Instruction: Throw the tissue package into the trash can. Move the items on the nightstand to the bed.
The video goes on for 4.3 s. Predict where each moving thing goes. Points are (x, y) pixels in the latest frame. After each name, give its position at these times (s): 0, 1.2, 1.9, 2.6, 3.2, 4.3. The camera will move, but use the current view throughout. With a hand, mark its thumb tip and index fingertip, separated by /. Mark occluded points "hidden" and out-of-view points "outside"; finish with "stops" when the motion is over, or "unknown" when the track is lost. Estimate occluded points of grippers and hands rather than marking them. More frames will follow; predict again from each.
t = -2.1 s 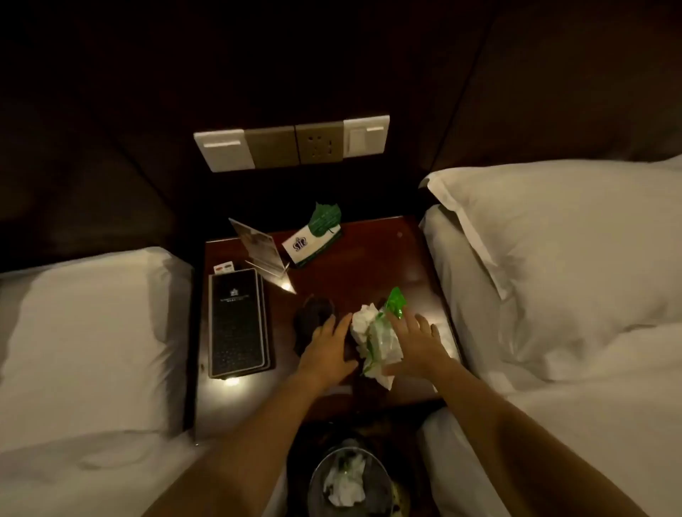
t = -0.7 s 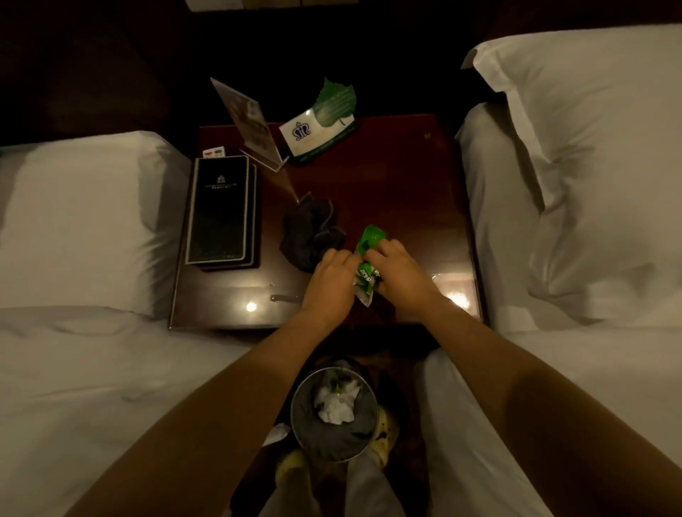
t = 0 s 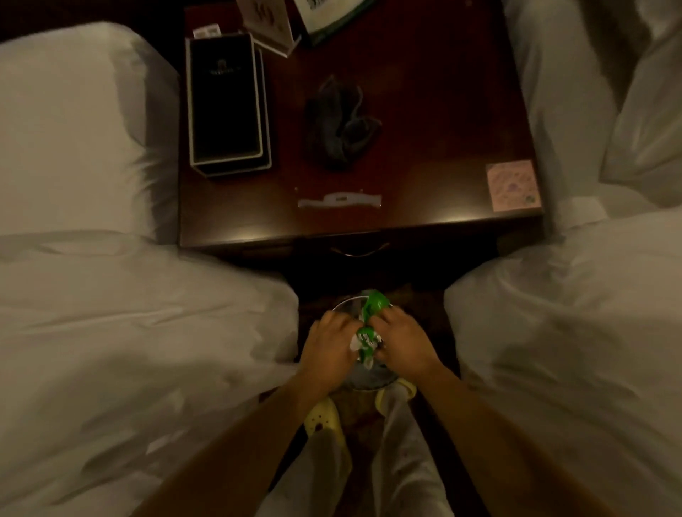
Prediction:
green tissue package with crumpled white tissue: (369, 330) (379, 305) hidden hidden hidden hidden
acrylic sign stand with '39' advert: (269, 21) (269, 21) (269, 21) outside (33, 84) (20, 149)
left hand: (357, 342)/(360, 325) (356, 180)/(358, 169) outside outside outside (143, 66)/(118, 34)
right hand: (373, 349)/(368, 323) (398, 200)/(398, 189) outside outside (54, 65)/(36, 47) (170, 27)/outside

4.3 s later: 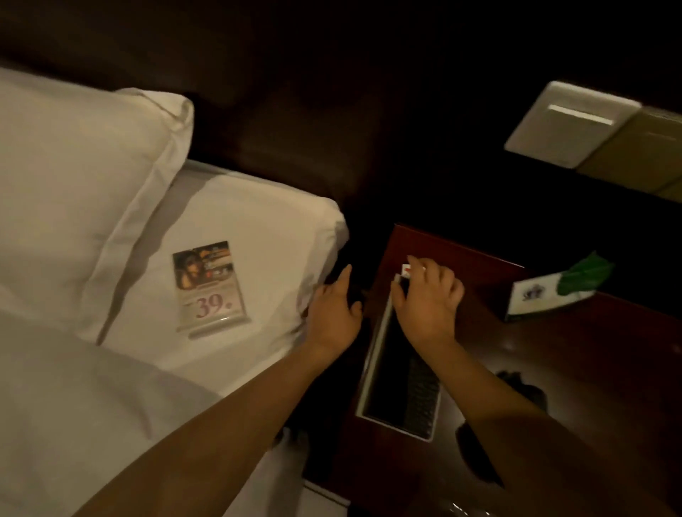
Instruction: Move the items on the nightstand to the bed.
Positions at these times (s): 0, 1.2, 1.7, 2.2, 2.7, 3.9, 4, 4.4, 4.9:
black leather box with remote control: (403, 368) (269, 352) (87, 425) (88, 437) (92, 442) stops
white card with green leaf: (554, 291) (554, 291) (554, 291) (554, 291) (554, 291) (543, 325) (533, 332) (458, 380) outside
left hand: (355, 301)/(346, 261) (248, 340)/(223, 344) (37, 425)/(13, 443) (41, 430)/outside (321, 307)/(298, 279) (500, 316)/(500, 304) (491, 324)/(491, 306) (393, 387)/(381, 346) outside
right hand: (396, 281)/(413, 257) (281, 322)/(277, 304) (78, 393)/(85, 383) (95, 394)/(111, 357) (362, 308)/(385, 281) (598, 327)/(621, 309) (584, 325)/(608, 304) (491, 357)/(512, 310) outside/(185, 445)

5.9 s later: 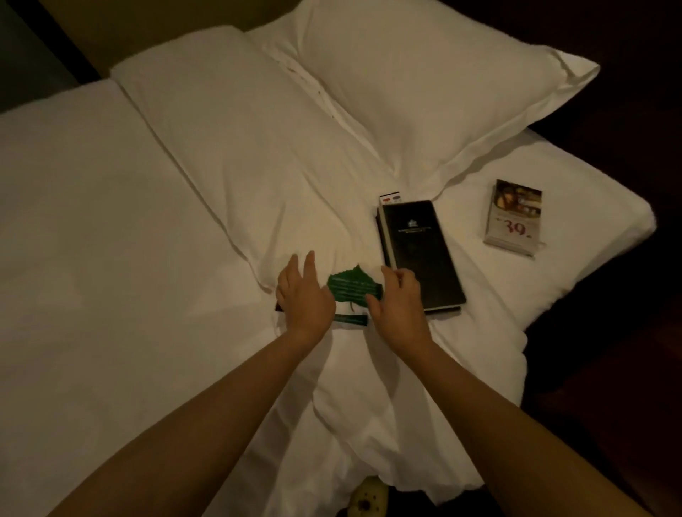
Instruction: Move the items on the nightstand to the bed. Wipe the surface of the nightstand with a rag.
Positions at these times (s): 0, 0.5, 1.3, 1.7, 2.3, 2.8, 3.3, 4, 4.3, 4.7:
white card with green leaf: (336, 298) (367, 314) hidden hidden hidden hidden hidden hidden hidden hidden
left hand: (321, 284)/(306, 250) (574, 351)/(576, 314) outside outside outside outside stops
right hand: (370, 294)/(384, 265) (605, 398)/(630, 378) outside outside outside outside outside outside outside outside

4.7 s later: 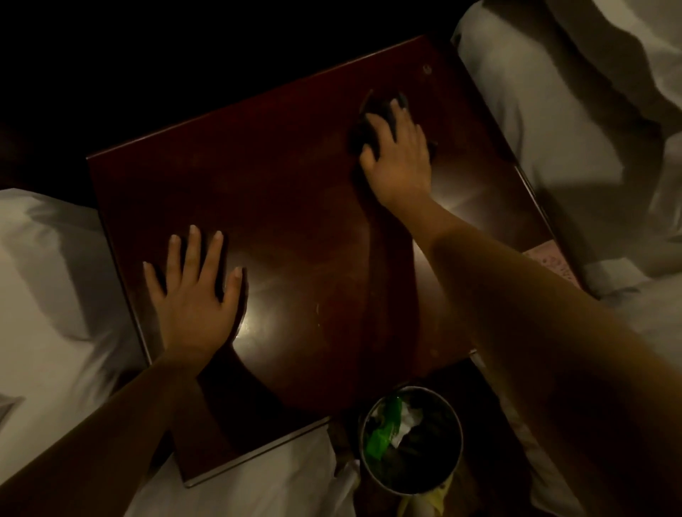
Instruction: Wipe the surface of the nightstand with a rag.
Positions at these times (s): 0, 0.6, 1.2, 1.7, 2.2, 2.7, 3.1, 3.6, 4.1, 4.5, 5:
dark grey rag: (390, 130) (395, 333) (316, 197) (406, 114) (460, 235) (397, 197) (231, 128) (172, 150) (325, 165) (346, 252) (280, 227)
left hand: (234, 270)/(215, 234) (235, 270)/(215, 234) (235, 269)/(215, 233) (234, 269)/(215, 231) (234, 267)/(213, 234) (235, 269)/(213, 232) (234, 269)/(221, 246) (236, 275)/(217, 241) (231, 274)/(206, 237) (252, 354)/(222, 318) (252, 361)/(216, 328)
right hand: (368, 147)/(373, 116) (367, 365)/(376, 322) (282, 223)/(286, 182) (380, 129)/(388, 98) (433, 249)/(453, 220) (365, 201)/(389, 175) (197, 150)/(211, 113) (156, 176)/(147, 142) (309, 183)/(306, 151) (322, 275)/(325, 240) (257, 250)/(253, 214)

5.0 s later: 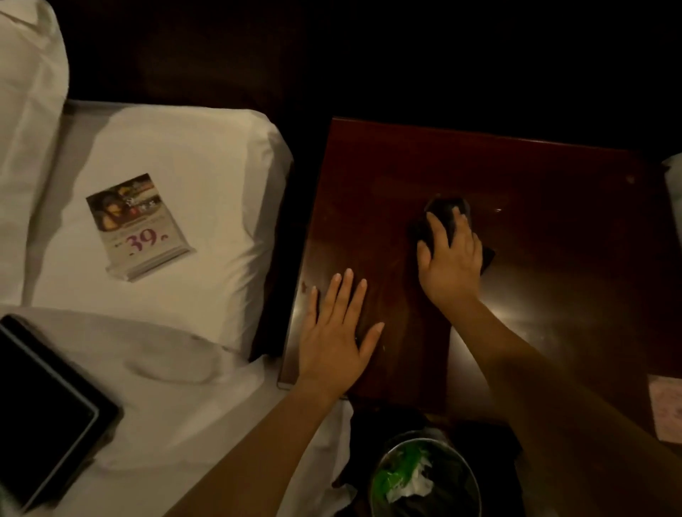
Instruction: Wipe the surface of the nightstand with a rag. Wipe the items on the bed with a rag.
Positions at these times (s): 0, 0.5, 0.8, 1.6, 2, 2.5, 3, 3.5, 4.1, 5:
black leather box with remote control: (43, 410) (43, 410) (43, 410) (43, 410) (43, 410) (43, 410) (43, 410) (43, 410) (43, 410) (14, 399)
dark grey rag: (452, 235) (387, 245) (357, 336) (33, 378) outside outside outside outside (82, 232) outside
left hand: (378, 322)/(360, 281) (362, 310)/(338, 270) (341, 325)/(320, 289) outside outside outside outside outside outside outside
right hand: (423, 242)/(434, 214) (365, 266)/(365, 234) (337, 367)/(329, 325) (16, 362)/(8, 341) outside outside outside outside (65, 231)/(72, 210) outside

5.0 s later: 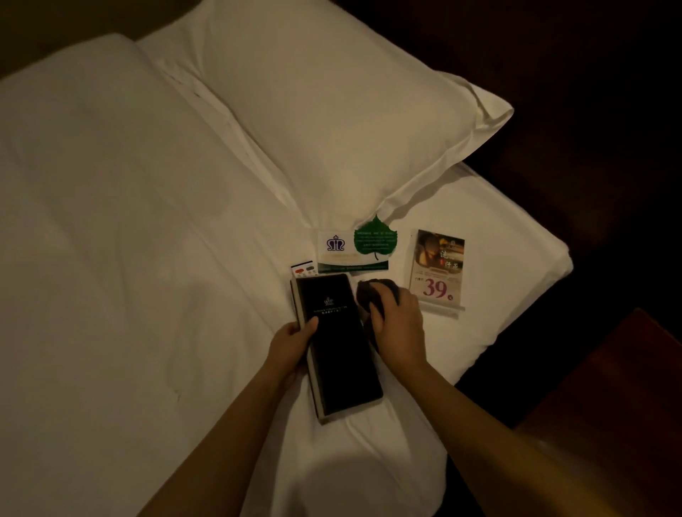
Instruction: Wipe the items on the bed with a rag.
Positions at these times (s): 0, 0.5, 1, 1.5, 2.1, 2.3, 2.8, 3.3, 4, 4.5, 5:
acrylic sign stand with '39' advert: (438, 271) (438, 271) (438, 271) (438, 271) (438, 271) (438, 271) (440, 274) (477, 291) (457, 317) (459, 287) (631, 330)
black leather box with remote control: (338, 344) (344, 324) (364, 305) (371, 301) (337, 355) (343, 340) stops
dark grey rag: (379, 302) (356, 243) (380, 214) (410, 288) (489, 322) (499, 313) (499, 297) (501, 258) (505, 292) (464, 350) (622, 461)
left hand: (319, 319)/(315, 329) (307, 278)/(319, 286) (314, 246)/(347, 257) (333, 257)/(342, 270) (307, 315)/(309, 314) (342, 297)/(337, 276) (424, 278)/(424, 275) (451, 290)/(468, 285) (427, 317)/(438, 311) (437, 307)/(443, 302) (595, 334)/(608, 329)
right hand: (372, 303)/(374, 281) (339, 252)/(340, 219) (364, 223)/(364, 189) (392, 312)/(391, 275) (485, 324)/(489, 307) (496, 313)/(502, 297) (498, 293)/(502, 279) (498, 253)/(501, 235) (502, 290)/(505, 272) (489, 346)/(495, 338) (616, 464)/(631, 448)

